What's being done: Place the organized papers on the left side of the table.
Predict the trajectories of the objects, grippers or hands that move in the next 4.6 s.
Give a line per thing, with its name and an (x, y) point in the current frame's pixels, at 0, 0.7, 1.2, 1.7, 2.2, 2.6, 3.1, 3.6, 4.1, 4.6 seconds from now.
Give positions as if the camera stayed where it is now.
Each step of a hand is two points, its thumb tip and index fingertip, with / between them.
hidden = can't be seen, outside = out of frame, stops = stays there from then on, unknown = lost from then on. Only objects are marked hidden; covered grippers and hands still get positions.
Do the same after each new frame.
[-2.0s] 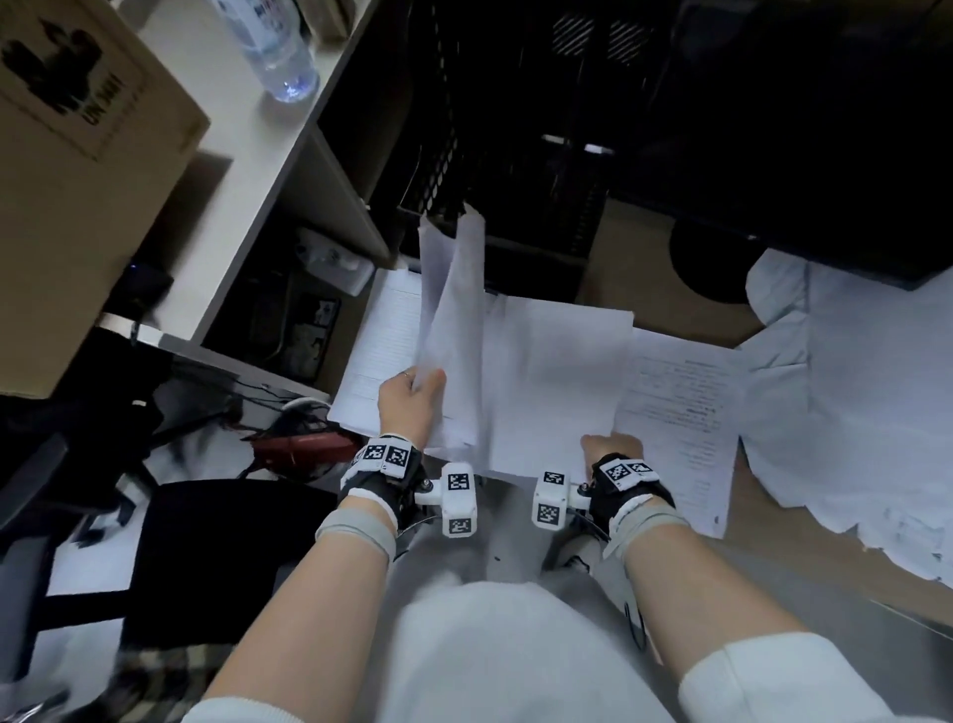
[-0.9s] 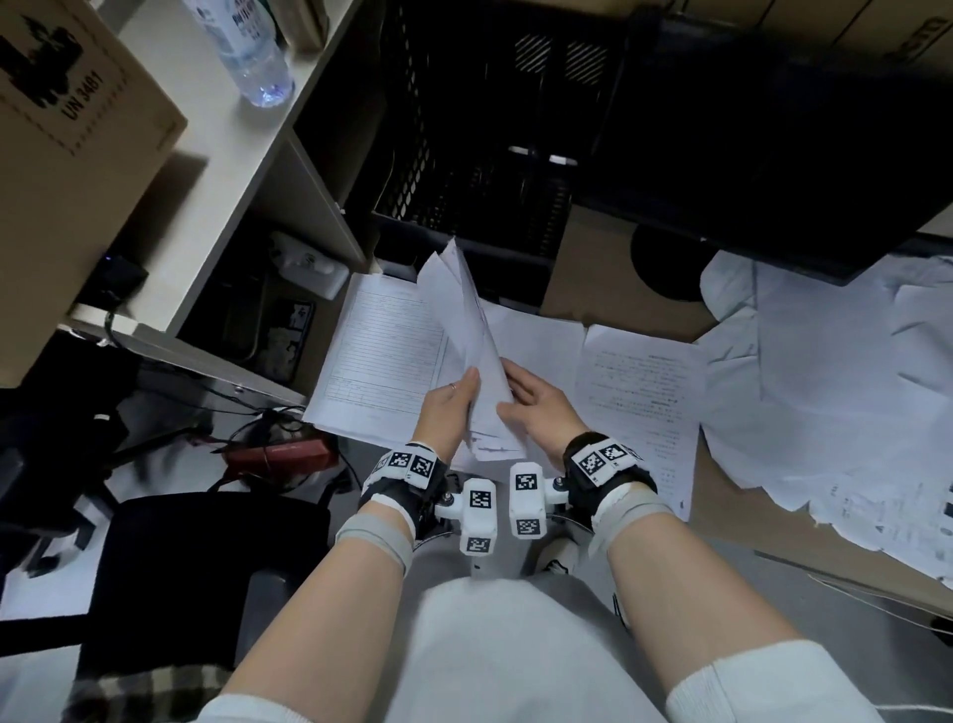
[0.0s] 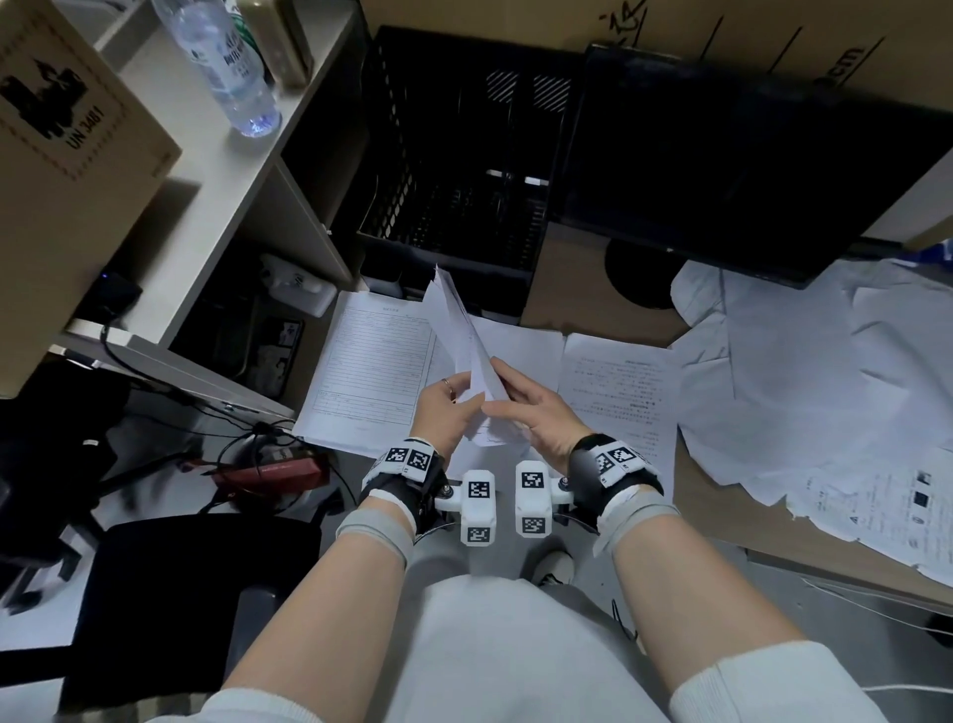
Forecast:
bundle of white papers: (468, 352) (474, 345) (422, 367) (438, 369) (444, 384) (461, 377) (451, 368) (452, 375) (496, 376) (503, 365)
blank white sheet: hidden (520, 352) (507, 401) (516, 398) (517, 406) (527, 405) (527, 398) (525, 404) (462, 383) (462, 383)
left hand: (491, 394)/(490, 379) (472, 385)/(466, 383) (412, 408)/(406, 407) (425, 397)/(422, 400) (439, 416)/(435, 418) (452, 409)/(448, 413) (444, 389)/(438, 394) (444, 403)/(438, 408) (495, 394)/(500, 399) (506, 377)/(517, 399)
right hand: (483, 408)/(487, 365) (527, 392)/(519, 388) (519, 447)/(521, 460) (500, 437)/(533, 453) (536, 395)/(565, 437) (500, 433)/(564, 417) (538, 440)/(535, 443) (522, 429)/(568, 407) (513, 424)/(518, 376) (511, 429)/(522, 376)

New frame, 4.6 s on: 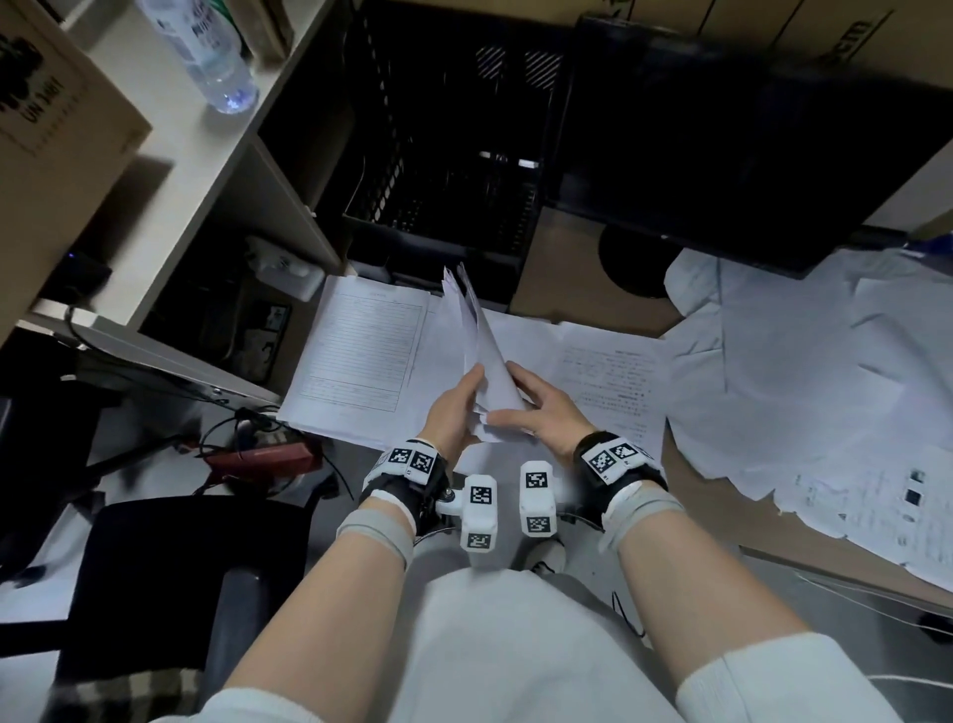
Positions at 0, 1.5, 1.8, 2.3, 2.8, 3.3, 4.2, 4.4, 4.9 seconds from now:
bundle of white papers: (482, 353) (485, 358) (557, 360) (538, 351) (563, 340) (626, 356) (571, 335) (518, 336) (359, 373)
sheet with short block of text: hidden (542, 369) (607, 402) (613, 403) (619, 403) (608, 380) stops
blank white sheet: hidden hidden hidden hidden hidden hidden (727, 349) (629, 348) (455, 368)
left hand: (484, 366)/(497, 388) (487, 397)/(482, 402) (535, 423)/(534, 422) (529, 402)/(526, 405) (550, 392)/(543, 397) (623, 365)/(636, 394) (550, 381)/(537, 411) (483, 391)/(477, 423) (355, 430)/(346, 455)
right hand: (486, 419)/(503, 365) (568, 406)/(570, 428) (628, 435)/(624, 456) unknown

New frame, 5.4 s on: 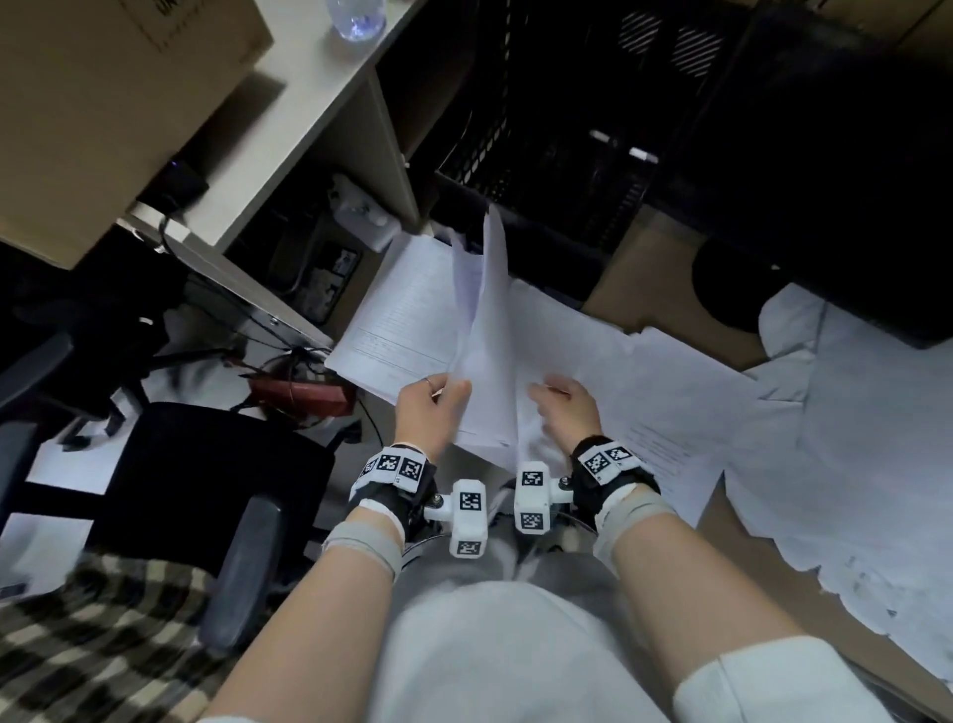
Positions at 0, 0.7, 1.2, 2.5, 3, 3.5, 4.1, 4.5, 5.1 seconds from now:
bundle of white papers: (487, 340) (578, 357) (548, 324) (566, 274) (546, 294) (544, 300) (559, 319) (549, 330) (542, 321)
left hand: (466, 379)/(470, 395) (578, 405)/(575, 401) (493, 348)/(476, 330) (571, 336)/(579, 328) (555, 310)/(551, 299) (587, 317)/(577, 332) (594, 328)/(559, 320) (572, 326)/(550, 316) (499, 349)/(498, 347)
right hand: (529, 389)/(545, 382) (595, 406)/(588, 400) (579, 359)/(580, 352) (554, 355)/(574, 318) (533, 349)/(557, 296) (553, 341)/(568, 296) (579, 344)/(555, 342) (585, 387)/(558, 348) (615, 384)/(611, 387)

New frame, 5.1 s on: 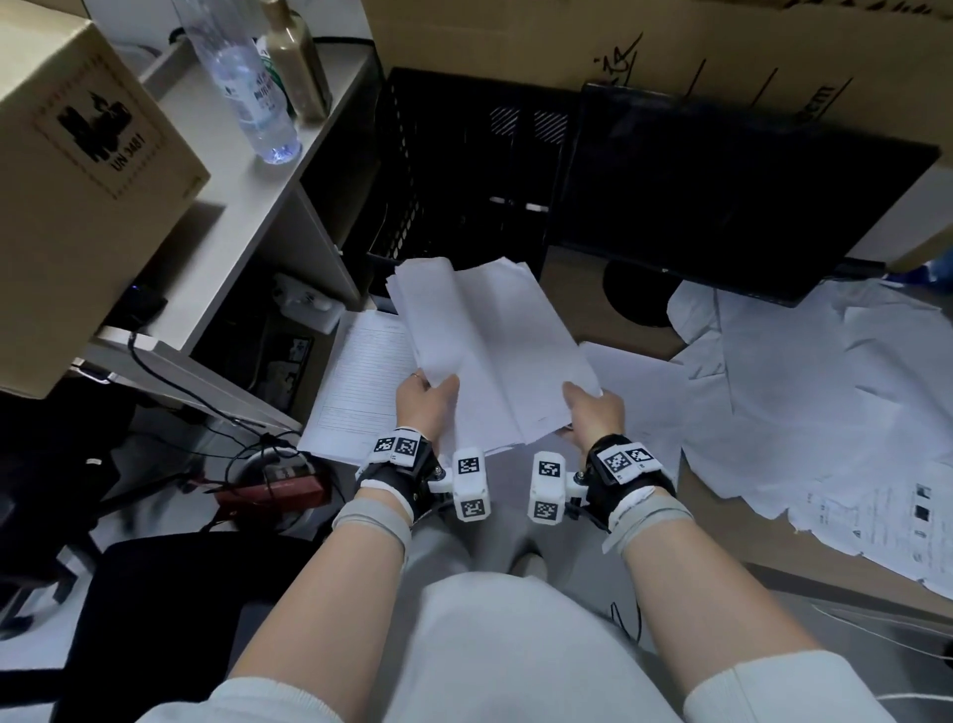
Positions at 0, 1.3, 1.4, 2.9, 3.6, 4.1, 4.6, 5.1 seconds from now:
bundle of white papers: (488, 350) (466, 346) (465, 359) (546, 392) (519, 363) (464, 349) (422, 359) (404, 375)
sheet with column of printed text: hidden (532, 372) (532, 386) (633, 423) (616, 416) stops
blank white sheet: hidden hidden hidden hidden hidden hidden (470, 346) (467, 377)
left hand: (458, 383)/(457, 382) (455, 397)/(459, 381) (452, 411)/(457, 395) (548, 433)/(547, 424) (504, 374)/(533, 389) (477, 381)/(475, 375) (413, 389)/(408, 393) (391, 403)/(388, 406)
right hand: (563, 388)/(560, 391) (546, 383)/(553, 408) (534, 400)/(547, 418) (672, 464)/(676, 465) (534, 419)/(542, 374) (478, 386)/(478, 369) (536, 425)/(535, 428) (497, 458)/(510, 471)

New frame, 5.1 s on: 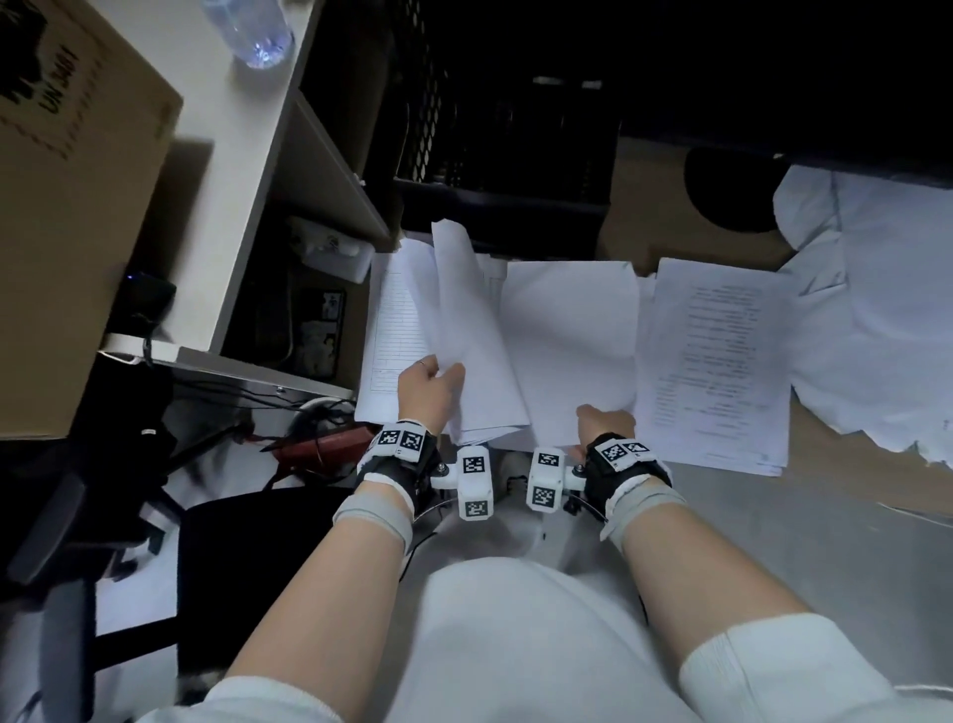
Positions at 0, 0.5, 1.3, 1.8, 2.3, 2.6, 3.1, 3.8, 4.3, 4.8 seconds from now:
bundle of white papers: (466, 334) (496, 308) (484, 317) (483, 326) (525, 301) (525, 297) (513, 299) (495, 303) (506, 291) (353, 337)
blank white sheet: (570, 350) (584, 322) (584, 322) hidden hidden hidden hidden hidden hidden hidden
blank white sheet: hidden hidden (559, 335) (577, 346) (594, 315) stops
sheet with faint sparse markings: hidden hidden hidden hidden hidden hidden hidden (572, 303) (580, 315) (449, 335)
left hand: (456, 370)/(452, 371) (499, 341)/(500, 359) (457, 358)/(455, 377) (462, 358)/(456, 381) (518, 329)/(528, 332) (531, 333)/(532, 327) (540, 330)/(522, 321) (482, 352)/(479, 323) (482, 357)/(483, 329) (341, 394)/(336, 381)
right hand: (579, 415)/(593, 426) (522, 364)/(536, 330) (613, 390)/(601, 403) (590, 383)/(629, 369) (520, 355)/(532, 323) (520, 363)/(536, 317) (524, 367)/(516, 332) (616, 345)/(620, 373) (578, 376)/(588, 380) (494, 387)/(500, 390)

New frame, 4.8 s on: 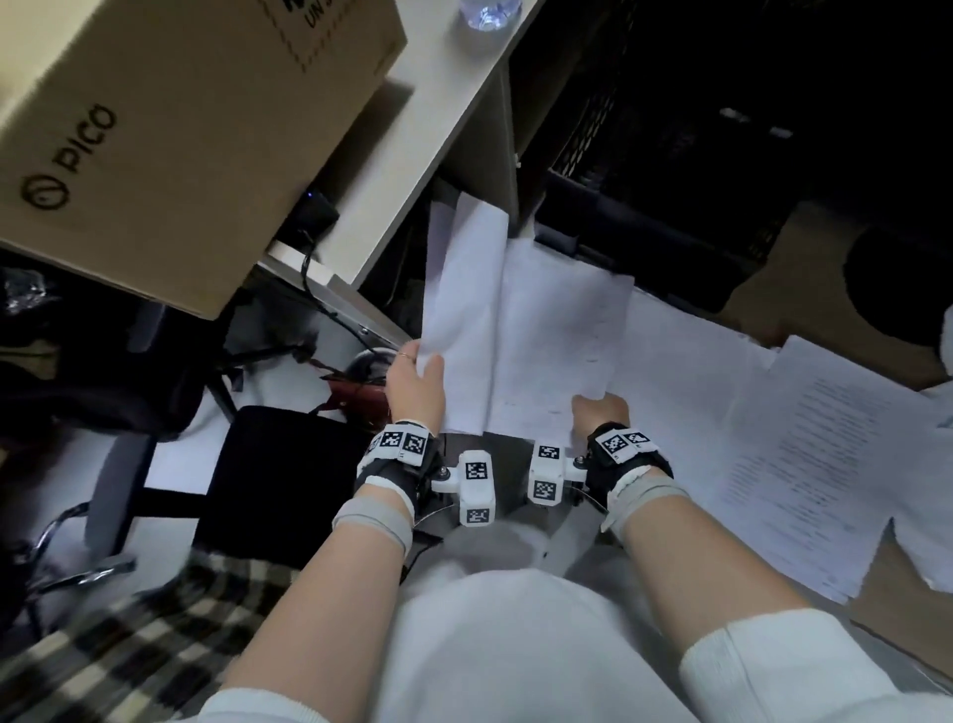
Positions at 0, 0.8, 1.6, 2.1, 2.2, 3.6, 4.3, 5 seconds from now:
bundle of white papers: (462, 310) (463, 313) (626, 314) (684, 350) (687, 353) (615, 330) (815, 419) (844, 444)
sheet with faint sparse markings: (557, 340) (544, 327) (507, 327) stops
blank white sheet: hidden hidden hidden hidden hidden (692, 400) (610, 373) (610, 373)
left hand: (433, 360)/(431, 346) (436, 357)/(439, 344) (608, 344)/(610, 348) (641, 378)/(658, 357) (636, 370)/(646, 352) (549, 351)/(549, 345) (724, 424)/(727, 421) (805, 454)/(809, 442)
right hand: (575, 404)/(576, 407) (557, 387)/(555, 395) (615, 372)/(647, 346) (726, 402)/(704, 409) (741, 420)/(723, 443) (736, 467)/(727, 461) (862, 470)/(842, 478) (884, 508)/(873, 511)

